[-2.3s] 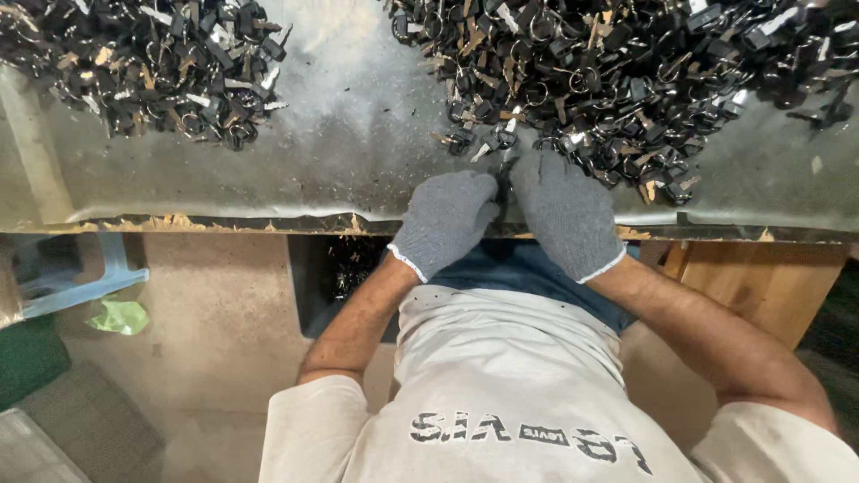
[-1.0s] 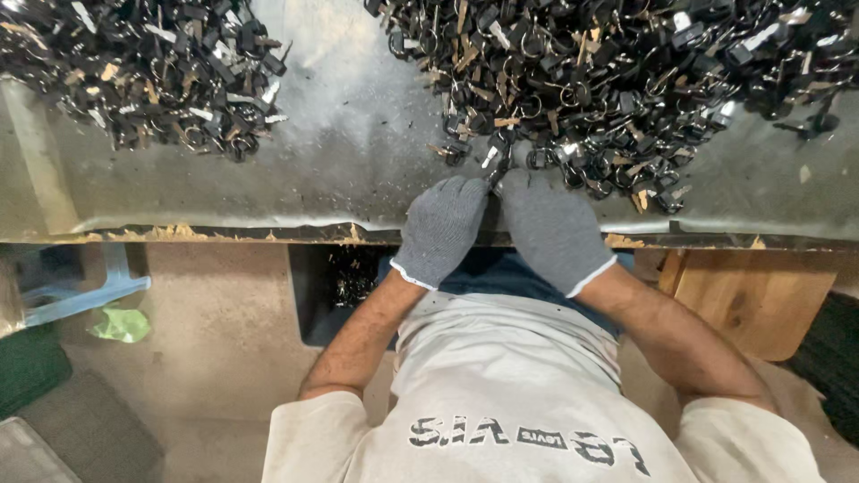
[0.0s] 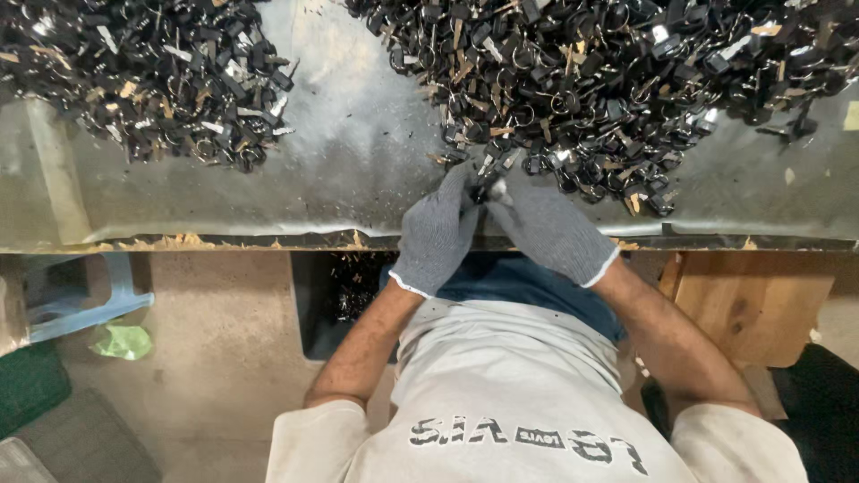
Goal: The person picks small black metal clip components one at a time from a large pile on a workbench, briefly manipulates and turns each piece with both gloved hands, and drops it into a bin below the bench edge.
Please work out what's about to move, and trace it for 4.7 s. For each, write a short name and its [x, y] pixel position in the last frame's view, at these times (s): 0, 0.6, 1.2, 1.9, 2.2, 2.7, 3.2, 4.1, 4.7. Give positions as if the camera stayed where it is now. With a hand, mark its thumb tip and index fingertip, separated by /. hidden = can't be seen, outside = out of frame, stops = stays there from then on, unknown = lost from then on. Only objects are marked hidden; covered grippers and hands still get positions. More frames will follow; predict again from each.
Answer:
small hand tool with taped handle: [498, 192] [497, 206] [506, 199] [505, 198] [507, 201] [511, 205] [520, 200] [526, 209] [529, 215]
black-headed keys on ring: [481, 188] [499, 188] hidden hidden hidden hidden hidden hidden hidden
black-headed keys on ring: [450, 157] [450, 157] [451, 157] [469, 184] [473, 179] [492, 202] [507, 194] [504, 185] hidden
left hand: [472, 209]/[468, 171] [481, 218]/[474, 215] [444, 173]/[418, 140] [466, 206]/[459, 182] [467, 209]/[470, 192] [475, 205]/[487, 169] [493, 207]/[500, 183] [489, 201]/[496, 186] [511, 166]/[513, 141]
right hand: [498, 205]/[513, 190] [497, 224]/[505, 211] [507, 217]/[520, 187] [505, 210]/[512, 166] [497, 208]/[503, 201] [511, 220]/[517, 164] [519, 221]/[530, 182] [519, 200]/[529, 187] [533, 234]/[541, 185]

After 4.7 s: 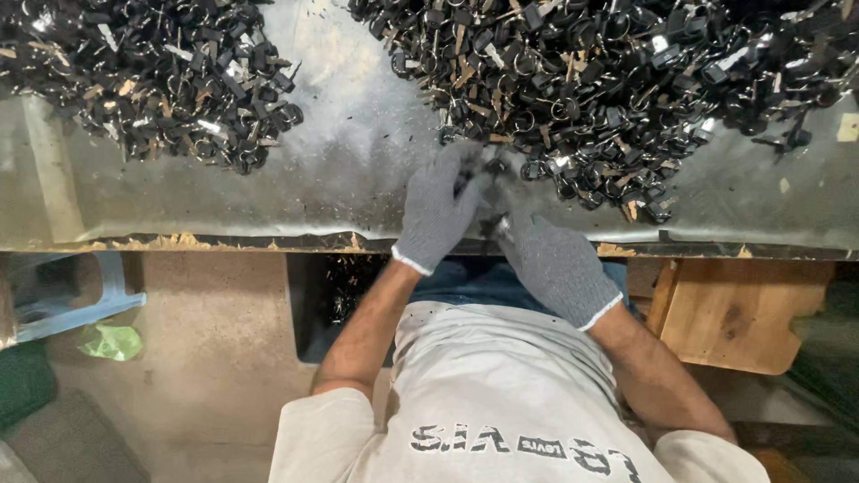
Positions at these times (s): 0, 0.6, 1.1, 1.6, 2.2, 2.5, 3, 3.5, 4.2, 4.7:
small hand tool with taped handle: [502, 225] hidden hidden [500, 208] [492, 203] [498, 208] [511, 201] [501, 197] [503, 194] [498, 207]
black-headed keys on ring: [491, 164] [479, 191] [482, 189] [483, 193] [485, 195] [481, 198] [480, 190] [468, 198] [464, 195] [481, 203]
left hand: [482, 179]/[484, 155] [465, 212]/[471, 193] [466, 214]/[474, 183] [467, 214]/[456, 213] [474, 221]/[464, 220] [458, 212]/[448, 202] [470, 211]/[468, 175] [469, 207]/[456, 178] [470, 204]/[449, 162] [470, 209]/[457, 190]
right hand: [505, 244]/[513, 196] [495, 208]/[505, 191] [487, 221]/[498, 210] [503, 227]/[515, 215] [496, 223]/[497, 181] [501, 225]/[510, 181] [506, 221]/[523, 190] [508, 207]/[515, 193] [503, 211]/[510, 176] [504, 213]/[518, 198]

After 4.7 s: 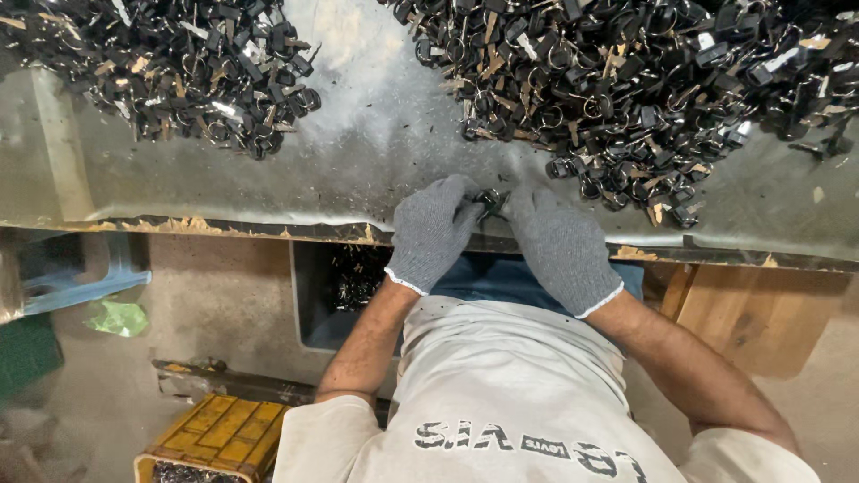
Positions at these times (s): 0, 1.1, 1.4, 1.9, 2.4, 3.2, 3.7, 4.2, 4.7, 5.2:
small hand tool with taped handle: [506, 205] hidden hidden hidden hidden hidden hidden [533, 213] [554, 238] [520, 206]
black-headed keys on ring: [489, 200] [483, 181] [484, 173] [501, 186] [492, 185] [504, 192] [507, 185] hidden hidden hidden
black-headed keys on ring: hidden hidden hidden hidden hidden [479, 127] [479, 127] [492, 120] [508, 243] [514, 178]
left hand: [478, 207]/[466, 187] [473, 202]/[473, 192] [473, 201]/[474, 192] [477, 219]/[483, 198] [473, 211]/[470, 173] [486, 222]/[479, 215] [490, 215]/[478, 214] [491, 160]/[498, 131] [508, 246]/[506, 235] [494, 202]/[492, 181]
right hand: [512, 212]/[527, 198] [518, 209]/[520, 196] [503, 206]/[514, 199] [508, 209]/[513, 200] [505, 216]/[515, 203] [512, 223]/[523, 213] [518, 213]/[525, 205] [514, 223]/[531, 169] [525, 253]/[527, 239] [514, 223]/[539, 168]

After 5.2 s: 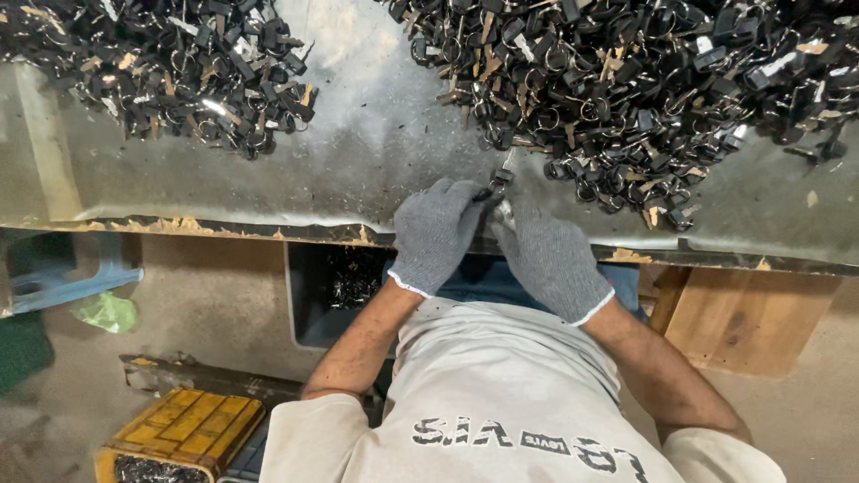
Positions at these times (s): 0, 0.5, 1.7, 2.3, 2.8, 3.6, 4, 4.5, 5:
small hand tool with taped handle: [503, 211] hidden [505, 199] [516, 193] [514, 186] [509, 204] [528, 214] [525, 216] [523, 200]
black-headed keys on ring: [498, 182] [497, 178] [495, 177] [492, 183] [494, 179] [500, 195] [493, 200] [491, 180] [501, 189]
left hand: [478, 207]/[475, 187] [474, 204]/[475, 188] [480, 208]/[479, 194] [477, 208]/[476, 174] [478, 213]/[477, 186] [487, 218]/[474, 219] [501, 235]/[493, 224] [494, 210]/[484, 188] [490, 211]/[483, 176]
right hand: [497, 228]/[522, 174] [523, 209]/[523, 186] [503, 212]/[517, 186] [514, 213]/[525, 192] [507, 204]/[519, 160] [509, 224]/[519, 192] [519, 229]/[535, 179] [523, 224]/[539, 183] [522, 217]/[537, 168]

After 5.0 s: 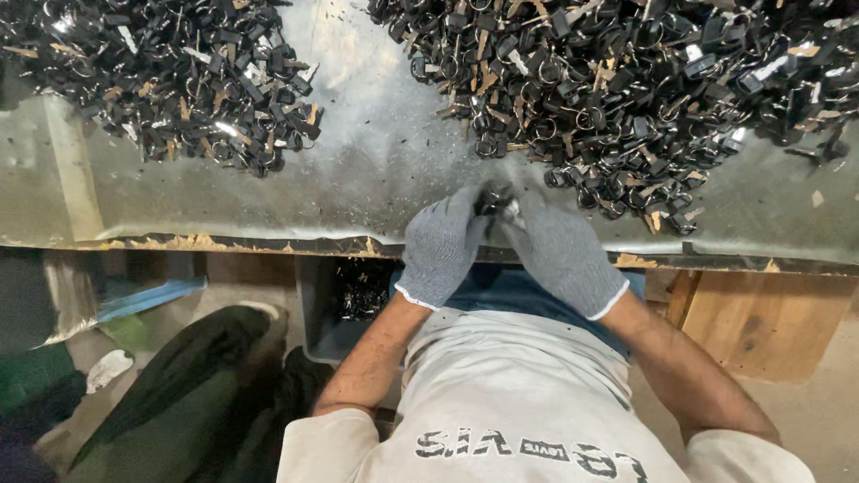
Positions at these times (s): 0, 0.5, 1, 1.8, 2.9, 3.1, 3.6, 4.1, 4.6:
small hand tool with taped handle: [511, 209] [500, 207] [506, 213] [514, 221] hidden hidden [524, 233] [519, 212] hidden
black-headed keys on ring: [491, 145] [491, 145] [491, 145] [498, 143] [498, 204] [501, 199] [517, 198] [505, 187] [504, 190]
left hand: [481, 221]/[472, 187] [477, 225]/[476, 189] [488, 236]/[479, 234] [494, 163]/[506, 148] [482, 217]/[483, 201] [485, 215]/[485, 200] [510, 206]/[518, 177] [486, 215]/[487, 202] [484, 215]/[489, 196]
right hand: [511, 225]/[523, 178] [493, 222]/[506, 193] [512, 234]/[522, 223] [514, 245]/[528, 210] [514, 222]/[524, 200] [513, 219]/[518, 205] [528, 253]/[540, 210] [512, 224]/[522, 160] [527, 211]/[535, 198]

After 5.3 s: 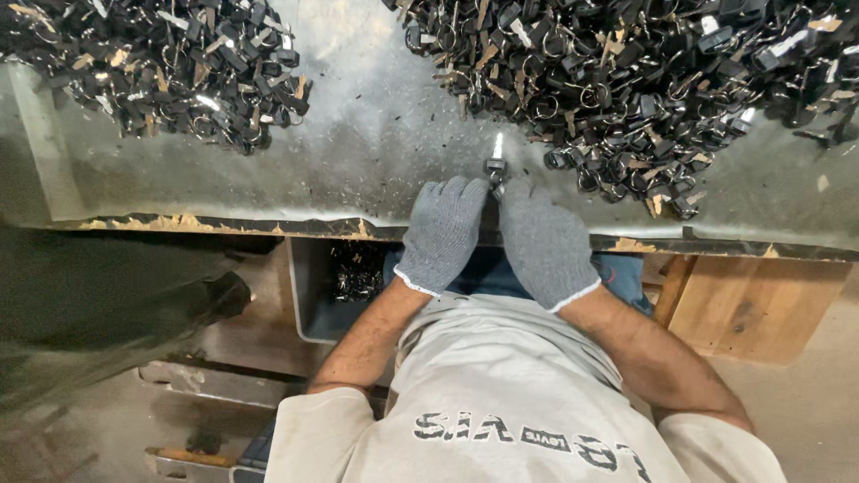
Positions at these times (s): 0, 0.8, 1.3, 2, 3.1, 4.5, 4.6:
small hand tool with taped handle: hidden [494, 198] [503, 198] [517, 198] [539, 197] [492, 186] hidden
left hand: [477, 205]/[484, 187] [475, 207]/[488, 175] [478, 206]/[469, 205] [482, 210]/[480, 188] [495, 197]/[486, 132] [471, 198]/[470, 179] [472, 201]/[470, 185]
right hand: [513, 200]/[521, 171] [494, 211]/[505, 181] [502, 217]/[514, 195] [507, 211]/[518, 179] [534, 217]/[552, 186] [496, 194]/[514, 160] [490, 200]/[509, 179]

